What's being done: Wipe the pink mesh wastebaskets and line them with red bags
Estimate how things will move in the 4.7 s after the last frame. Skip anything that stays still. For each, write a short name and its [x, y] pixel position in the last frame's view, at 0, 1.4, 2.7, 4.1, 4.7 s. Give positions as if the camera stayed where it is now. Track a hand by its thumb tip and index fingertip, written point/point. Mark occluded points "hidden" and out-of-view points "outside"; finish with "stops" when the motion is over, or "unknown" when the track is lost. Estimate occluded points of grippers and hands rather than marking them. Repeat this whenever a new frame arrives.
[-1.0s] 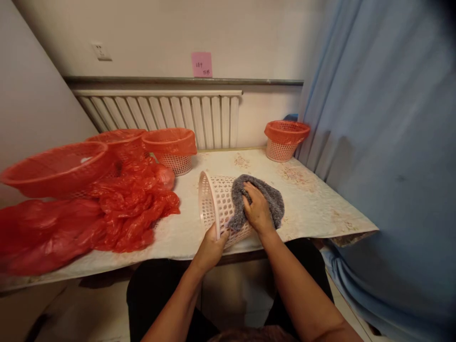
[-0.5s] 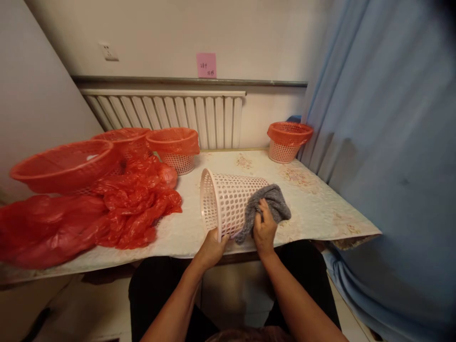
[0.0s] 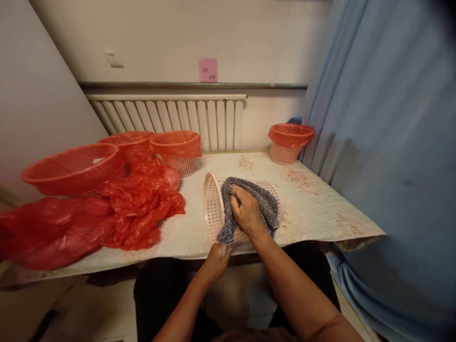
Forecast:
pink mesh wastebasket: [239, 209] [235, 216] [245, 215] [258, 212] [256, 213]
gray cleaning cloth: [249, 204] hidden [333, 214] [255, 217] [242, 229]
left hand: [235, 245]/[240, 240] [255, 255]/[263, 242] [208, 225]/[207, 224] [231, 239]/[232, 223] [229, 245]/[231, 227]

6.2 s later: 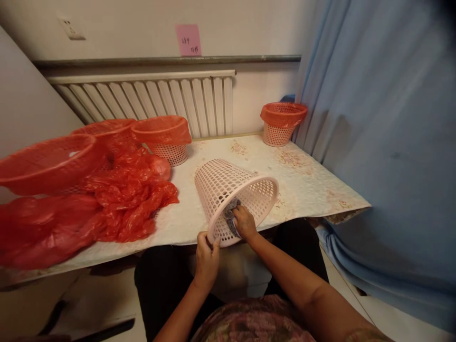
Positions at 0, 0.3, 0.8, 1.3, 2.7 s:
gray cleaning cloth: [232, 214] [231, 216] [227, 219] [238, 210] [221, 240]
left hand: [216, 237]/[211, 235] [219, 242]/[219, 240] [216, 235]/[217, 236] [223, 237]/[223, 240] [214, 240]/[216, 242]
right hand: [235, 218]/[232, 215] [233, 215]/[228, 213] [229, 220]/[228, 220] [244, 213]/[241, 210] [214, 224]/[210, 213]

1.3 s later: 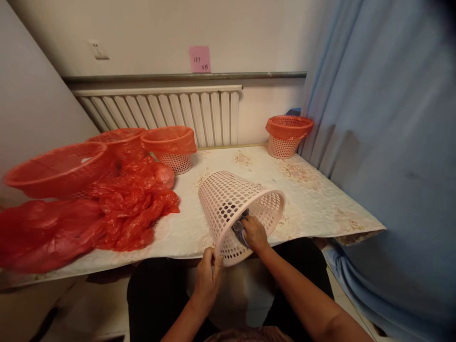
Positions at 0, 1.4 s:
gray cleaning cloth: [239, 224] [219, 258]
left hand: [220, 255]/[221, 258] [210, 258]/[213, 261]
right hand: [245, 228]/[242, 225] [213, 240]/[210, 227]

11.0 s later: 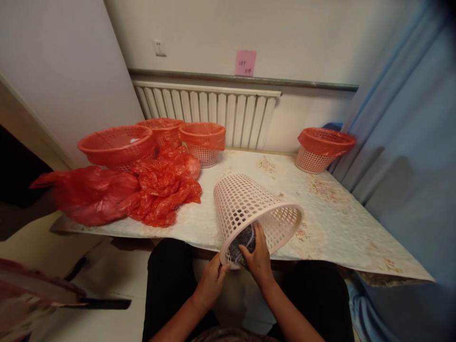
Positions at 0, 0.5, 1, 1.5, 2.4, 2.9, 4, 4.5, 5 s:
pink mesh wastebasket: [252, 216] [253, 215] [258, 212] [258, 211] [266, 213] [268, 214] [262, 215] stops
gray cleaning cloth: [242, 243] [239, 251] [247, 238] [245, 244] [247, 253] [255, 239] stops
left hand: [228, 263]/[231, 255] [229, 261]/[233, 256] [231, 248]/[228, 254] [233, 260]/[233, 246] [238, 251]/[240, 254] [241, 249]/[240, 253] [239, 265]/[239, 249] [238, 266]/[239, 253] [238, 266]/[239, 258]
right hand: [243, 245]/[254, 225] [242, 241]/[239, 227] [255, 244]/[246, 236] [246, 244]/[245, 231] [247, 238]/[240, 231] [262, 243]/[256, 234] stops

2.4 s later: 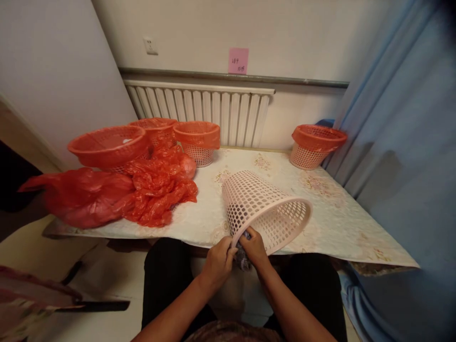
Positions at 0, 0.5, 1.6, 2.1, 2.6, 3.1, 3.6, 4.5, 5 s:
gray cleaning cloth: [242, 249] [251, 235] [252, 237] [252, 237] [252, 237] [251, 239] [251, 238] [260, 242] [253, 237]
left hand: [233, 248]/[235, 250] [236, 245]/[235, 249] [235, 261]/[235, 246] [234, 263]/[235, 250] [234, 262]/[236, 254] [234, 258]/[236, 249] [230, 255]/[229, 260] [234, 255]/[235, 258] [234, 256]/[237, 256]
right hand: [242, 235]/[236, 228] [258, 239]/[251, 231] [257, 241]/[252, 231] [257, 240]/[252, 231] [257, 240]/[252, 231] [254, 240]/[249, 230] [257, 241]/[250, 235] [256, 218]/[253, 212] [247, 221]/[245, 213]

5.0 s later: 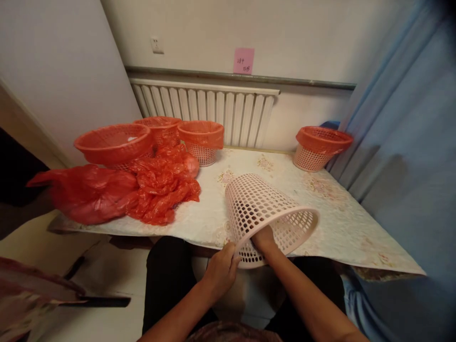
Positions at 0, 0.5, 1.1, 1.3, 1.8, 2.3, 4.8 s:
pink mesh wastebasket: [264, 216] [266, 215] [272, 213] [267, 214] [262, 213] [254, 212] [249, 214]
gray cleaning cloth: [255, 237] [259, 238] [255, 247] [250, 254] [254, 253] [248, 237] [248, 241]
left hand: [237, 256]/[240, 257] [242, 264]/[244, 256] [245, 258]/[247, 259] [239, 258]/[240, 260] [237, 253]/[238, 259] [235, 243]/[233, 250] unknown
right hand: [249, 221]/[248, 213] [257, 225]/[256, 217] [253, 224]/[249, 222] [247, 243]/[240, 234] [252, 237]/[246, 229] [255, 243]/[248, 233] [255, 245]/[248, 234]

